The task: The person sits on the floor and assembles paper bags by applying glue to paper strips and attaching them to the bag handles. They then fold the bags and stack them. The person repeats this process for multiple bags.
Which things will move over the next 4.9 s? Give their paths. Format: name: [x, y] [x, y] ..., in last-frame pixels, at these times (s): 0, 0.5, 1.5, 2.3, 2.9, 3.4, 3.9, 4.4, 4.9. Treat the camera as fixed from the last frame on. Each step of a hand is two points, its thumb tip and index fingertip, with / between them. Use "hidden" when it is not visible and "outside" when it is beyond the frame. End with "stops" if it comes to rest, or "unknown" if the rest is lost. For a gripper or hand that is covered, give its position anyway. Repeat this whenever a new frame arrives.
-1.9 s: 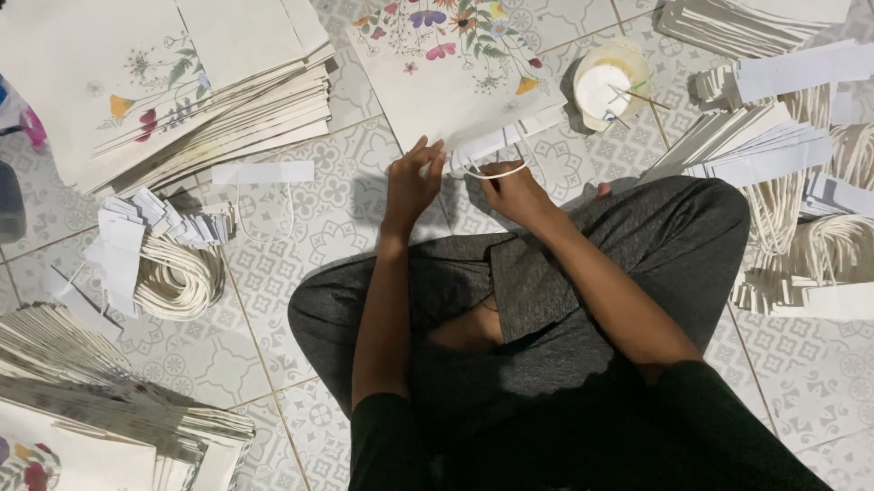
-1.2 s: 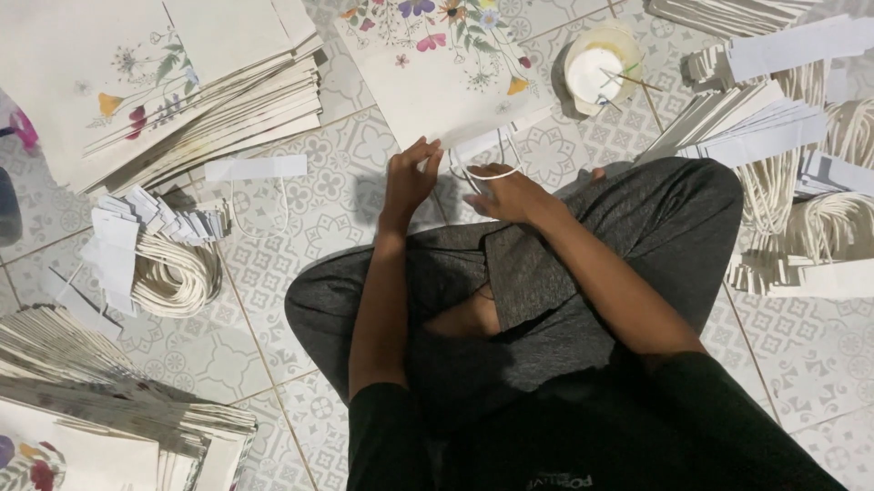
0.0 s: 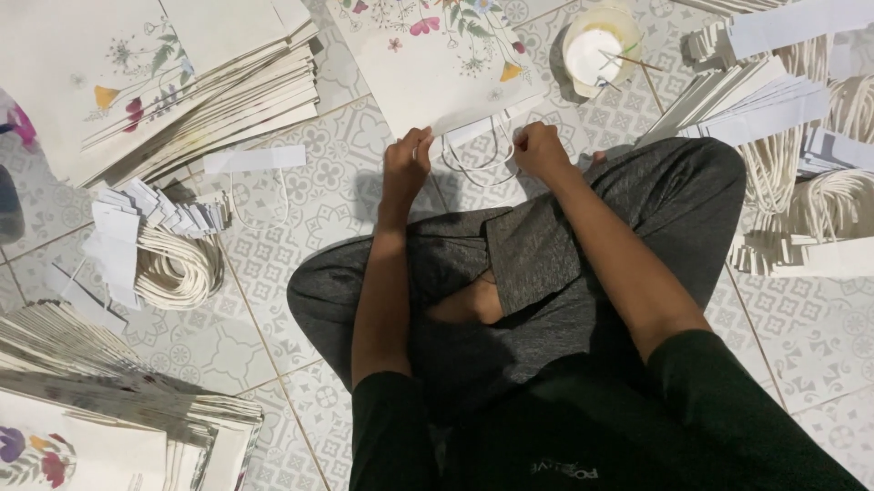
white cord handle with paper strip: [478, 150] [479, 151] [480, 154] [480, 153] [483, 154] [485, 156] [494, 158] [496, 156] [488, 160]
left hand: [435, 134]/[431, 138] [435, 133]/[433, 138] [440, 141]/[435, 142] [441, 141]/[436, 146] [439, 140]/[437, 139] [449, 148]/[440, 144] [488, 194]/[483, 174] [486, 188]/[477, 184] [455, 159]/[445, 136]

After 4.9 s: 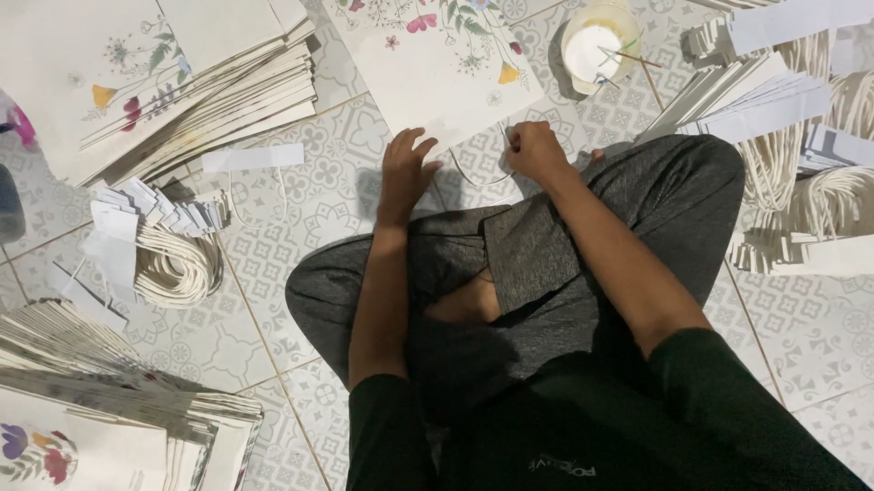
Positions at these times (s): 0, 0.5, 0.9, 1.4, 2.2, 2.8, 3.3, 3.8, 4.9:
floral paper bag with handles: [429, 48] [429, 50] [428, 50] [425, 48] [426, 47] [429, 54] [434, 44] [430, 55] [393, 158]
left hand: [449, 160]/[438, 137] [433, 156]/[434, 146] [436, 151]/[440, 141] [436, 167]/[436, 138] [439, 162]/[437, 126] [440, 157]/[444, 127] [437, 154]/[438, 124] [444, 162]/[443, 139] [361, 226]/[362, 203]
right hand: [514, 153]/[513, 147] [511, 152]/[511, 145] [512, 148]/[501, 115] [458, 159]/[438, 131] [487, 129]/[486, 102] [459, 146]/[456, 127] [493, 127]/[492, 109] [508, 99]/[514, 70] [492, 145]/[484, 144]

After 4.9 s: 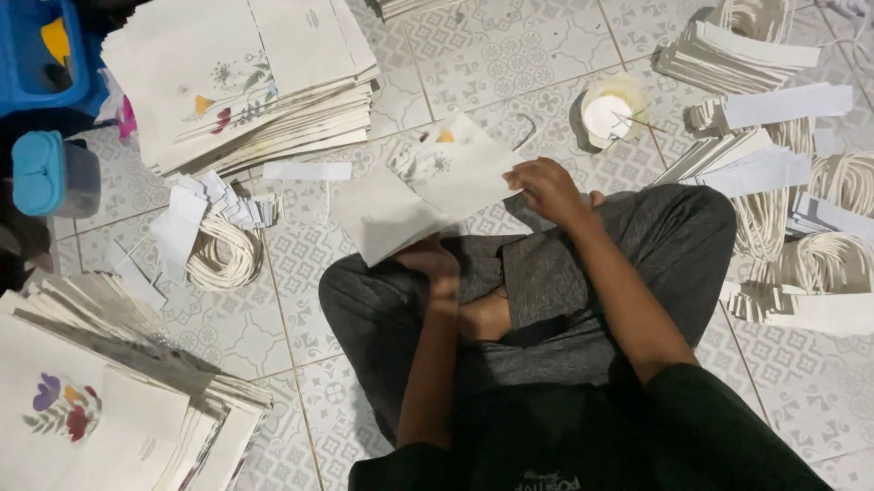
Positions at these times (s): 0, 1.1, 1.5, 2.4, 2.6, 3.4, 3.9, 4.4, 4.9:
floral paper bag with handles: [430, 188] [441, 203] [472, 189] [476, 164] [484, 146] outside outside outside outside
stack of paper bags with handles: [417, 5] [417, 5] [417, 5] [417, 5] [417, 5] [417, 5] [417, 5] [417, 5] outside
left hand: [389, 242]/[393, 225] [412, 246]/[386, 263] [421, 216]/[393, 235] [410, 222]/[401, 221] [411, 197]/[396, 186] outside [386, 3]/outside [393, 28]/[359, 37] [407, 74]/[374, 64]
right hand: [520, 188]/[514, 185] [512, 213]/[519, 227] [539, 155]/[559, 160] [564, 151]/[577, 137] [566, 136]/[577, 116] outside outside outside [519, 38]/[544, 4]

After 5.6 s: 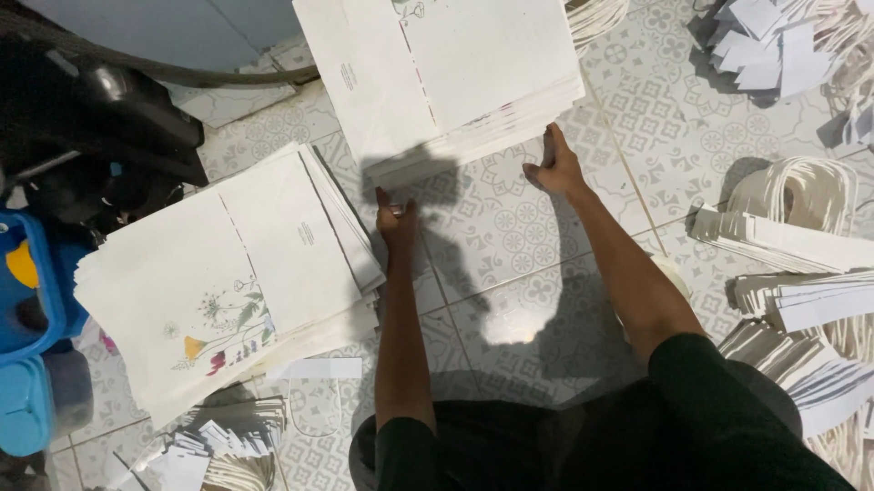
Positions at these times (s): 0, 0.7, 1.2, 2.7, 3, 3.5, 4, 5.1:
floral paper bag with handles: [440, 65] [437, 65] [442, 48] [496, 63] [513, 83] [599, 75] [626, 67] [620, 28]
stack of paper bags with handles: [445, 82] [443, 81] [448, 65] [499, 77] [515, 94] [595, 93] [623, 83] [607, 98]
left hand: [414, 204]/[380, 189] [405, 199]/[371, 185] [401, 196]/[369, 186] [406, 173]/[400, 169] [410, 163]/[406, 156] [468, 115]/[461, 108] [496, 94]/[494, 83] [516, 216]/[507, 209]
right hand: [525, 169]/[552, 125] [532, 136]/[540, 111] [532, 149]/[538, 142] [547, 207]/[548, 210] [541, 228]/[543, 227] [554, 230]/[561, 228] [556, 219]/[563, 215] [505, 241]/[511, 229]

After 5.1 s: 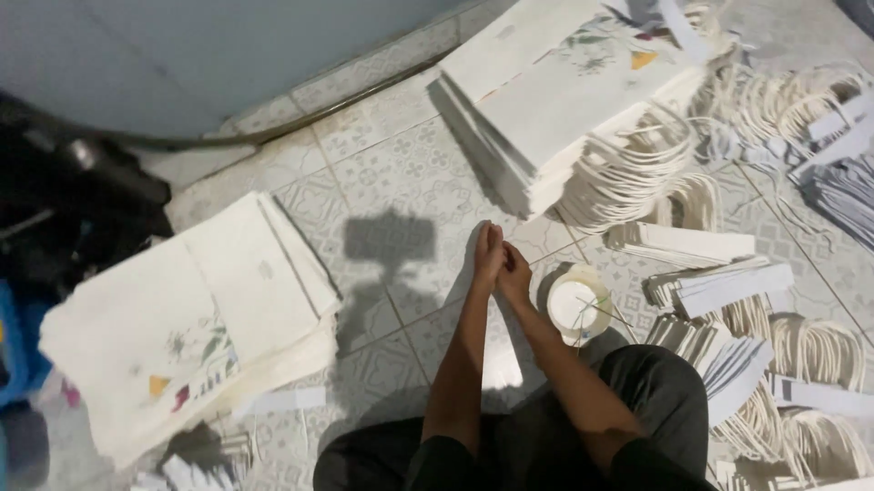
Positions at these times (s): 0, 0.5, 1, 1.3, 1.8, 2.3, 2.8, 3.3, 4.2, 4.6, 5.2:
floral paper bag without handles: [184, 314] [184, 314] [247, 291] [263, 274] [406, 260] [494, 299] [452, 272] [443, 253] [451, 219] stops
left hand: [498, 223]/[488, 220] [317, 366]/[316, 356] [212, 401]/[160, 426] [225, 394]/[177, 414] [355, 379]/[333, 376] [481, 393]/[421, 370] [433, 343]/[414, 334] [460, 328]/[420, 304] [437, 367]/[409, 359] [331, 411]/[315, 407] outside
right hand: [489, 249]/[493, 238] [363, 300]/[362, 291] [333, 323]/[347, 297] [347, 306]/[352, 282] [516, 290]/[515, 268] [612, 315]/[603, 293] [530, 299]/[541, 265] [519, 310]/[515, 281] [507, 348]/[512, 340] [456, 374]/[456, 366] [320, 404]/[321, 397]

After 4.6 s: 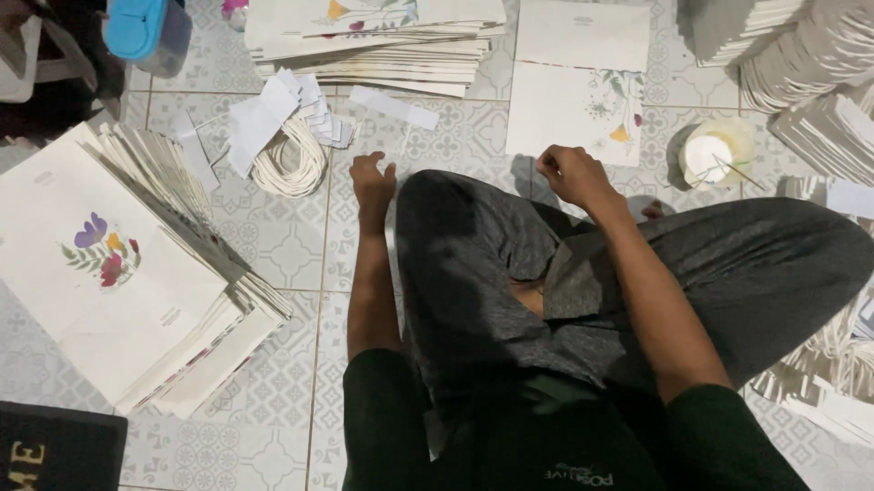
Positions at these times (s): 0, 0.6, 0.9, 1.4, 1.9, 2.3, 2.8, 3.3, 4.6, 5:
bundle of cord handles with paper strips: [283, 134] [283, 134] [287, 149] [294, 144] [289, 143] [293, 141] [291, 143] [295, 141] [344, 138] [392, 119]
left hand: [394, 165]/[383, 153] [272, 162]/[266, 158] [254, 163]/[227, 166] [260, 153]/[245, 162] [263, 159]/[243, 164] [268, 162]/[244, 166] [260, 162]/[251, 163] [264, 163]/[254, 167] [337, 165]/[305, 172] [392, 142]/[352, 145]
right hand: [544, 172]/[545, 169] [401, 137]/[402, 133] [303, 141]/[307, 135] [276, 138]/[294, 125] [274, 131]/[274, 124] [283, 132]/[288, 123] [278, 131]/[287, 127] [281, 127]/[291, 118] [349, 147]/[360, 120] [404, 136]/[419, 114]

